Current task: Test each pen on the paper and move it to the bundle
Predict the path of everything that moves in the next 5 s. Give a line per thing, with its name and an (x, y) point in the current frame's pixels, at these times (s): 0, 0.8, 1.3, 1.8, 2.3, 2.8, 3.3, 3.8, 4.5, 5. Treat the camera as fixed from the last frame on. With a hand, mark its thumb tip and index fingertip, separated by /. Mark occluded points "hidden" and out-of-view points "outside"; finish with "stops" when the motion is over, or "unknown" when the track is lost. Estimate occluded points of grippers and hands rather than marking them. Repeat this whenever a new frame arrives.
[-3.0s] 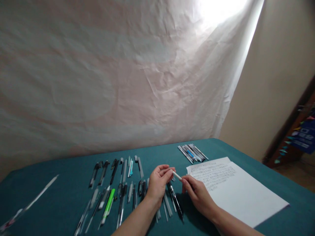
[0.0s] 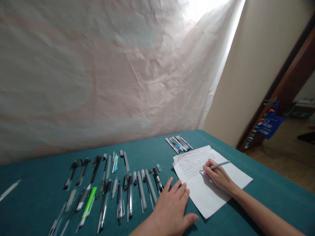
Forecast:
pale blue pen: (216, 167) (216, 166) (216, 166) (216, 167) (217, 166) (215, 169) (167, 170) (170, 168) (171, 173) (174, 185)
clear pen cap: (159, 168) (159, 168) (159, 168) (159, 168) (159, 168) (159, 168) hidden hidden (161, 165) (153, 162)
left hand: (200, 217)/(194, 192) (199, 216)/(193, 192) (199, 216)/(192, 192) (200, 216)/(193, 192) (199, 216)/(193, 191) (198, 218)/(191, 193) (183, 196)/(181, 199) (173, 184)/(173, 190) (155, 165)/(156, 163) (155, 161)/(156, 159)
right hand: (206, 167)/(208, 172) (206, 166)/(208, 171) (206, 166)/(208, 171) (206, 167)/(209, 172) (207, 167)/(209, 171) (201, 164)/(199, 168) (162, 174)/(156, 165) (166, 171)/(161, 161) (165, 172)/(163, 161) (163, 180)/(159, 166)

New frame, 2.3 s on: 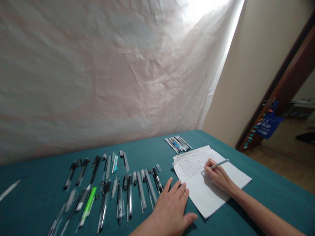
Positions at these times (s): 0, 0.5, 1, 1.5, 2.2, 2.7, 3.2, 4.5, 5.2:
pale blue pen: (216, 166) (214, 169) (167, 170) (170, 168) (170, 173) (173, 185) (175, 190) (166, 179) (171, 144)
clear pen cap: (159, 168) (159, 168) hidden hidden (160, 166) (153, 162) (153, 166) (151, 165) (163, 136)
left hand: (198, 215)/(192, 191) (197, 217)/(190, 193) (182, 196)/(181, 199) (173, 184)/(173, 190) (155, 165)/(156, 163) (155, 162)/(156, 159) (152, 160)/(153, 161) (149, 158)/(149, 159) (142, 157)/(140, 154)
right hand: (206, 166)/(208, 171) (201, 164)/(199, 168) (162, 174)/(156, 165) (165, 171)/(161, 162) (165, 172)/(163, 161) (162, 180)/(159, 166) (166, 182)/(163, 181) (161, 175)/(157, 171) (176, 150)/(177, 153)

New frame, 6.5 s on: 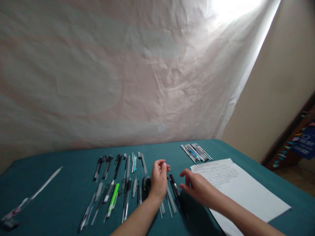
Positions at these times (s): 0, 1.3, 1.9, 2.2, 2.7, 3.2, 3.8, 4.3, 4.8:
black grip pen: (177, 195) (181, 185) (190, 177) (189, 178) (181, 186) (182, 185) (182, 184) (185, 180) (185, 180)
black ink refill: (173, 193) (172, 186) (175, 175) (172, 171) (163, 162) (164, 161) (171, 167) hidden hidden
left hand: (165, 163)/(165, 162) (168, 164)/(166, 161) (170, 164)/(168, 163) (170, 160)/(171, 162) (158, 151)/(159, 152) (160, 151)/(163, 151) (171, 158)/(174, 160) (171, 178)/(169, 179) (170, 180)/(169, 182)
right hand: (182, 183)/(181, 177) (179, 195)/(180, 194) (181, 184)/(183, 191) (182, 181)/(182, 190) (179, 190)/(182, 202) (179, 189)/(180, 201) (179, 189)/(185, 198) (182, 182)/(180, 190) (181, 182)/(180, 190)

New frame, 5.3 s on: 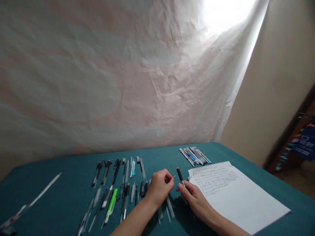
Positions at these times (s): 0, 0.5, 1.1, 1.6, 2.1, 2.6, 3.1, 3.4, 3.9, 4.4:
black grip pen: (183, 183) (189, 181) (183, 182) (178, 187) (178, 187) (179, 186) (179, 185) stops
small pen tip cone: (174, 177) (179, 182) (172, 170) (168, 170) (171, 173) (172, 173) (172, 172) (172, 172) (175, 170) (175, 170)
left hand: (172, 179)/(173, 181) (176, 183)/(181, 184) (171, 170)/(170, 171) (167, 166)/(164, 163) (170, 168)/(167, 164) (171, 167)/(170, 167) (168, 182)/(167, 177) (167, 183)/(169, 179) (174, 191)/(175, 182) (173, 179)/(175, 180)
right hand: (179, 185)/(179, 193) (182, 182)/(183, 188) (182, 182)/(179, 193) (178, 188)/(176, 200) (178, 188)/(176, 200) (179, 188)/(176, 199) (179, 187)/(177, 198) (179, 187)/(177, 198) (181, 184)/(178, 196) (181, 185)/(178, 196)

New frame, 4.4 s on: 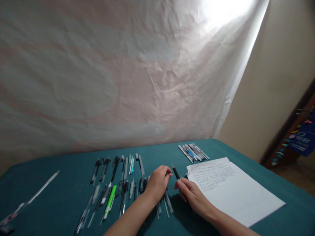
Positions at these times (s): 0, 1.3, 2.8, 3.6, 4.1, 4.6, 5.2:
small pen tip cone: (173, 167) (168, 172) (170, 170) (170, 171) (169, 169) stops
left hand: (171, 175)/(173, 176) (168, 171)/(169, 169) (171, 172)/(173, 169) (171, 172)/(173, 169) (171, 170)/(173, 168) stops
right hand: (179, 181)/(177, 191) (175, 188)/(181, 198) (177, 184)/(181, 186) (178, 181)/(177, 187) (178, 180)/(176, 184) (177, 182)/(178, 183) (179, 180)/(179, 187)

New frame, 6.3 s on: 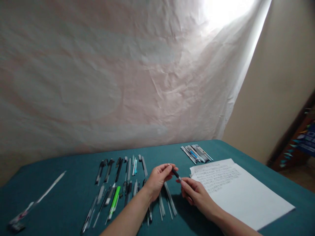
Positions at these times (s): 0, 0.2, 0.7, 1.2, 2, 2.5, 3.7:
black grip pen: (180, 178) (181, 176) (186, 181) (202, 187) (241, 178) stops
small pen tip cone: (170, 166) (165, 164) (170, 167) (191, 173) (221, 181) (225, 184) (225, 184)
left hand: (171, 166)/(174, 165) (166, 163)/(168, 162) (171, 166)/(173, 165) (183, 172)/(189, 175) outside/(219, 210) stops
right hand: (183, 181)/(178, 184) (194, 175)/(182, 175) (198, 181)/(189, 188) (190, 183)/(184, 173) (227, 179)/(228, 183) (229, 179)/(231, 184) (230, 180)/(232, 185)

